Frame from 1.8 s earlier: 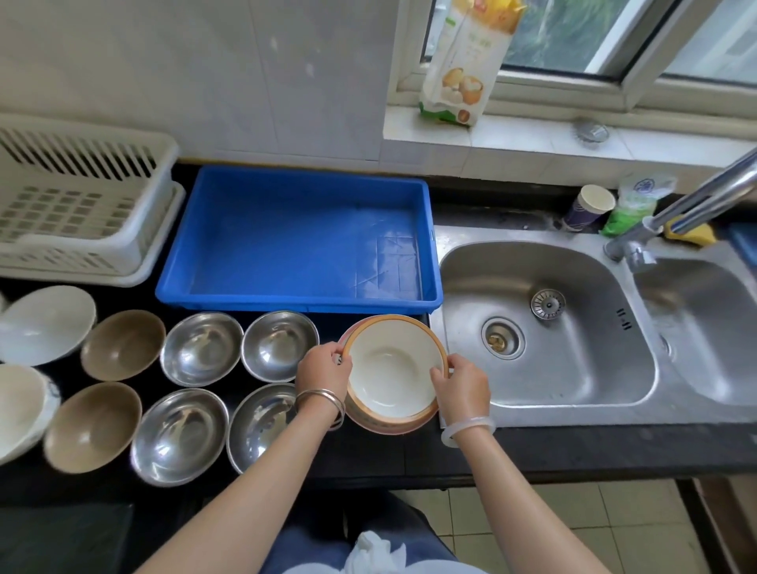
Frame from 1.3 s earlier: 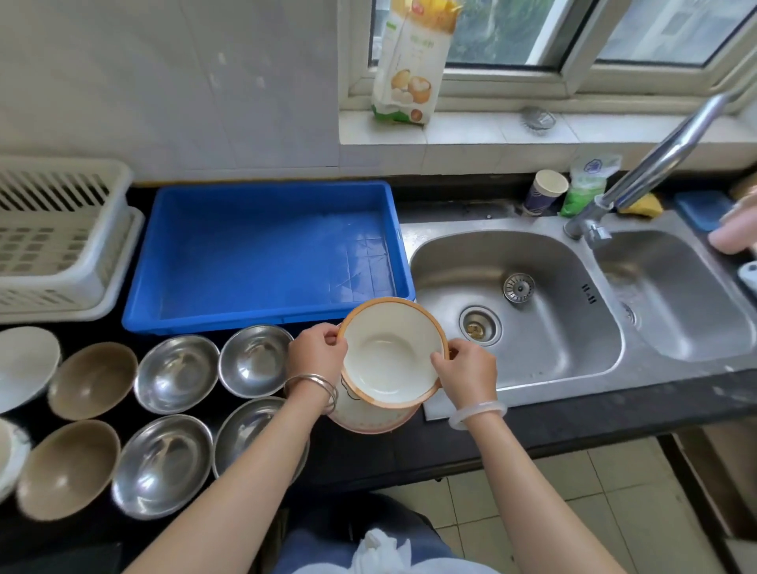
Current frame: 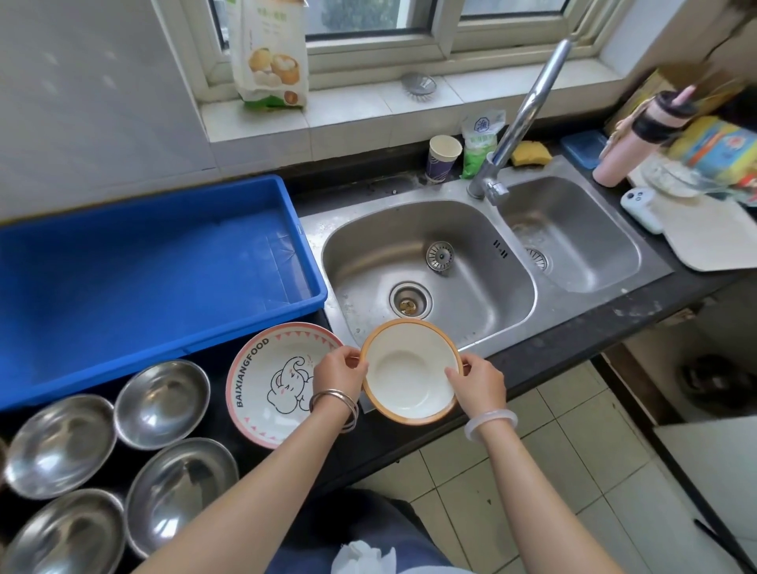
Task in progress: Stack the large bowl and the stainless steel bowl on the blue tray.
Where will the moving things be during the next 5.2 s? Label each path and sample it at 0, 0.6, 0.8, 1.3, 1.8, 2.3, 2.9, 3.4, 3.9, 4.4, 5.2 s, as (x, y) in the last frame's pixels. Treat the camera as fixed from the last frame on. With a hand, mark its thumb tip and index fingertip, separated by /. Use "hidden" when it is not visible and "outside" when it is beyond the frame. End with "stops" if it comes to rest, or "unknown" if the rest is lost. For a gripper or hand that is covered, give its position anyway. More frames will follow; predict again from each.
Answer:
pink-rimmed cartoon bowl: (284, 383) (284, 383) (283, 390) (272, 384) (131, 311) (81, 296) (77, 297) (62, 274) (63, 269) (67, 275) (67, 275)
left hand: (369, 359)/(366, 353) (274, 370)/(263, 353) (252, 399)/(230, 385) (221, 418)/(227, 390) (80, 350)/(75, 341) (39, 334)/(42, 313) (59, 344)/(61, 327) (38, 317)/(48, 312) (37, 312)/(46, 304) (128, 316)/(127, 306) (370, 363)/(371, 345)
right hand: (449, 368)/(447, 372) (357, 327)/(358, 317) (322, 337)/(327, 334) (312, 328)/(309, 336) (219, 276)/(206, 276) (163, 279)/(164, 273) (150, 296)/(146, 294) (129, 276)/(133, 274) (126, 266)/(129, 268) (190, 272)/(183, 280) (449, 353)/(445, 354)

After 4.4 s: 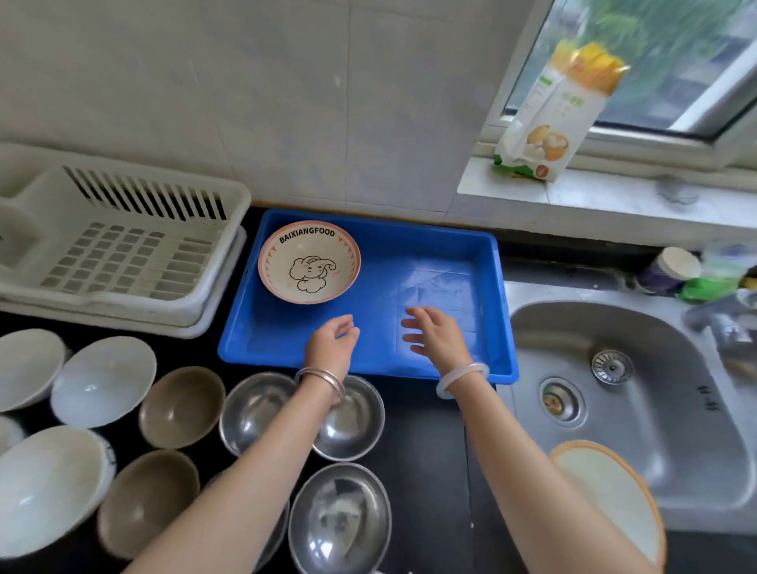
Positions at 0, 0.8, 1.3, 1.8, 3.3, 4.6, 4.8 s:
orange-rimmed white bowl: (606, 507) (588, 511) (527, 415) (364, 283) (309, 256) stops
stainless steel bowl: (349, 419) (349, 419) (349, 419) (349, 419) (349, 419) (365, 420) (374, 424)
stainless steel bowl: (339, 521) (339, 521) (339, 521) (339, 521) (339, 521) (350, 515) (366, 483)
left hand: (355, 331)/(350, 318) (551, 479)/(550, 456) (487, 386)/(479, 381) (314, 289)/(317, 282) (276, 278)/(266, 272) (328, 463)/(329, 459) (329, 449)/(330, 447)
right hand: (414, 311)/(403, 314) (647, 515)/(636, 511) (584, 414)/(573, 415) (411, 276)/(406, 283) (354, 248)/(356, 243) (407, 419)/(401, 432) (409, 413)/(404, 418)

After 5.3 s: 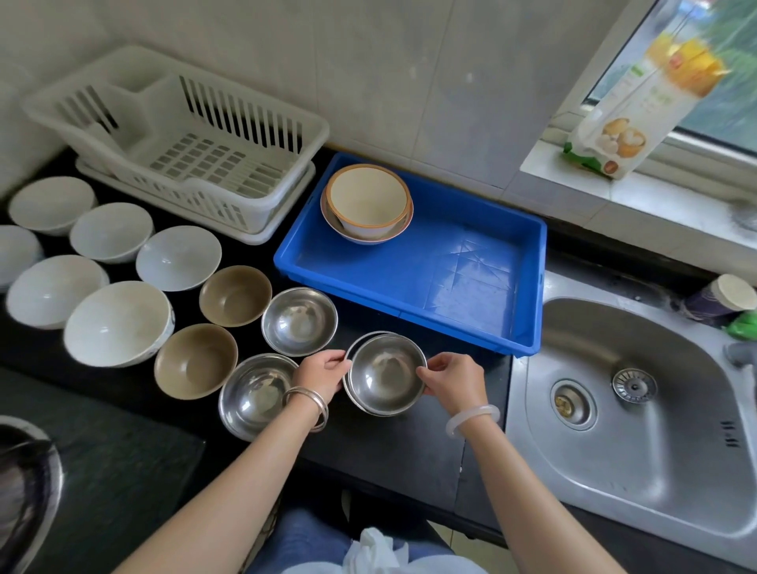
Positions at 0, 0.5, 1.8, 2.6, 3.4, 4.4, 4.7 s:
stainless steel bowl: (387, 373) (383, 371) (443, 242) (443, 218) stops
stainless steel bowl: (378, 378) (383, 380) (441, 250) (441, 225) stops
stainless steel bowl: (299, 321) (299, 321) (299, 321) (299, 321) (299, 321) (295, 321) (279, 378)
stainless steel bowl: (257, 394) (257, 394) (257, 394) (257, 394) (257, 394) (273, 394) (279, 400)
left hand: (348, 362)/(346, 352) (346, 370)/(343, 358) (417, 243)/(421, 242) (422, 230)/(420, 228) (374, 291)/(369, 277) (243, 416)/(238, 398) (230, 400)/(245, 395)
right hand: (419, 369)/(419, 373) (412, 369)/(414, 365) (468, 247)/(466, 253) (466, 230)/(464, 237) (432, 264)/(422, 265) (329, 324)/(320, 318) (317, 357)/(314, 363)

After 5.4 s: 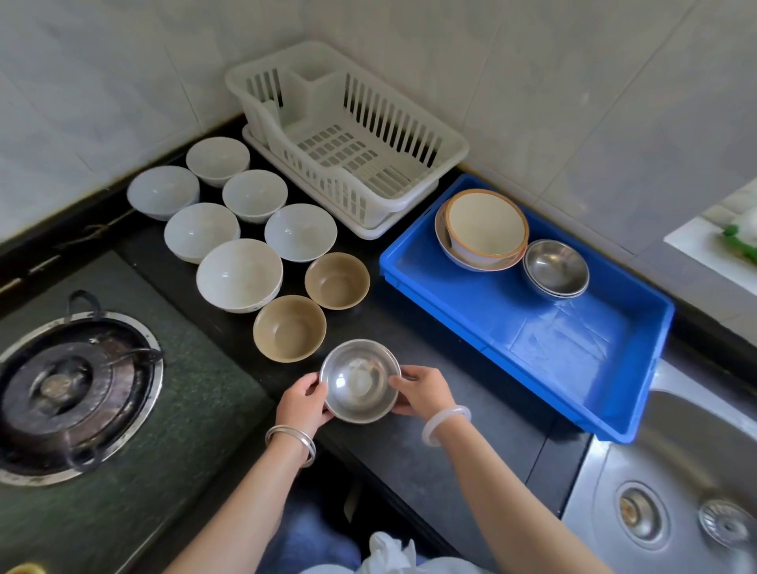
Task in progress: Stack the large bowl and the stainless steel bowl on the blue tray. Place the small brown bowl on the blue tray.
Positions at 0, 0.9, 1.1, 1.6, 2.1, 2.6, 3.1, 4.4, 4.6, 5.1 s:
stainless steel bowl: (360, 379) (566, 268) (574, 261) (562, 262) stops
stainless steel bowl: (360, 385) (566, 271) (574, 264) (560, 266) stops
small brown bowl: (337, 281) (337, 281) (337, 281) (337, 281) (337, 281) (337, 281) (337, 281) (292, 325) (294, 327) (400, 284)
small brown bowl: (290, 328) (290, 328) (290, 328) (290, 328) (290, 328) (290, 328) (290, 328) (298, 332) (299, 332) (403, 292)
left hand: (326, 382)/(327, 370) (531, 261)/(534, 258) (542, 260)/(543, 255) (541, 270)/(530, 250) (545, 272)/(534, 246) (475, 287)/(469, 274) (298, 345)/(275, 322) (266, 345)/(265, 337) (266, 345)/(266, 332) (366, 283)/(371, 277)
right hand: (388, 377)/(387, 369) (594, 283)/(586, 283) (602, 277)/(598, 274) (592, 273)/(584, 273) (593, 275)/(592, 272) (551, 302)/(539, 298) (370, 295)/(379, 287) (325, 317)/(324, 310) (327, 324)/(326, 314) (431, 301)/(427, 293)

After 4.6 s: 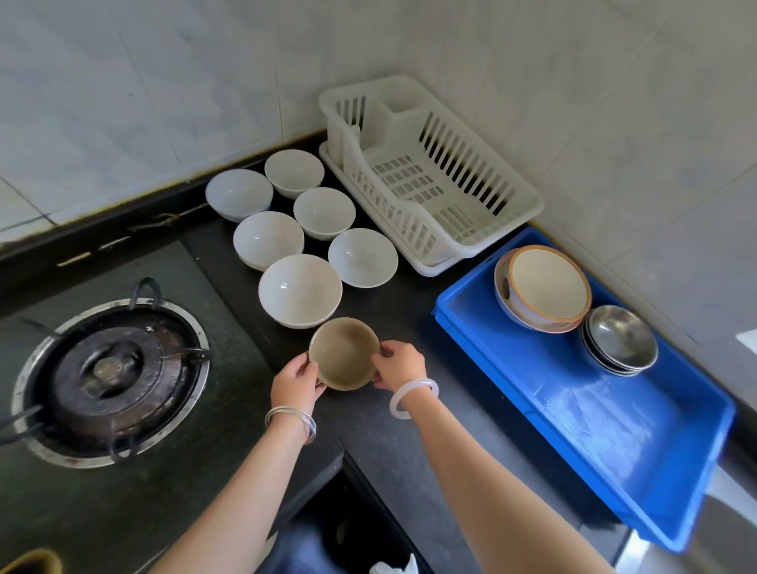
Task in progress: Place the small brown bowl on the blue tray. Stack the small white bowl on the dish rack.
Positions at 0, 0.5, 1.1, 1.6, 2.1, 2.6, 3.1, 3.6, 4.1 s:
small brown bowl: (344, 353) (466, 335) (650, 416) (669, 405) (668, 391) stops
small brown bowl: (344, 357) (461, 340) (638, 419) (658, 407) (661, 394) stops
left hand: (313, 366)/(314, 352) (430, 326)/(439, 322) (616, 397)/(617, 395) (635, 406)/(648, 410) (637, 392)/(647, 398) (634, 398)/(619, 387) (481, 341)/(478, 321) (299, 322)/(271, 288) (302, 320)/(269, 292)
right hand: (376, 356)/(375, 344) (491, 356)/(487, 347) (643, 449)/(641, 441) (656, 437)/(659, 431) (667, 422)/(655, 420) (683, 426)/(671, 422) (525, 358)/(513, 348) (385, 273)/(402, 267) (395, 270)/(402, 252)

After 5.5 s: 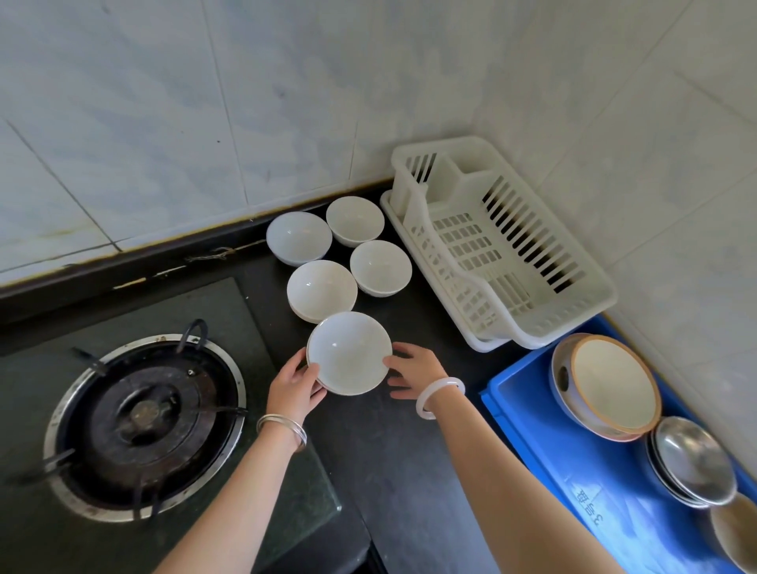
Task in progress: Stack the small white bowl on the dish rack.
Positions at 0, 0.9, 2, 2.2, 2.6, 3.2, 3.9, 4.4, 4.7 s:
white patterned bowl: (348, 357) (482, 209) (478, 223) stops
small white bowl: (349, 352) (488, 199) (481, 212) stops
small white bowl: (381, 267) (381, 267) (381, 267) (381, 267) (381, 267) (381, 267) (383, 258) (329, 276) (324, 286)
left hand: (317, 366)/(311, 346) (453, 199)/(453, 189) (459, 213)/(460, 208) (457, 210)/(461, 211) (463, 200)/(471, 198) (326, 290)/(310, 263) (302, 310)/(289, 287) (287, 290)/(293, 284) (296, 294)/(292, 284)
right hand: (382, 360)/(388, 347) (516, 222)/(510, 218) (504, 217)/(499, 227) (508, 216)/(501, 226) (533, 211)/(523, 213) (405, 286)/(411, 284) (412, 281)/(399, 281) (367, 274)/(360, 282) (362, 285)/(357, 294)

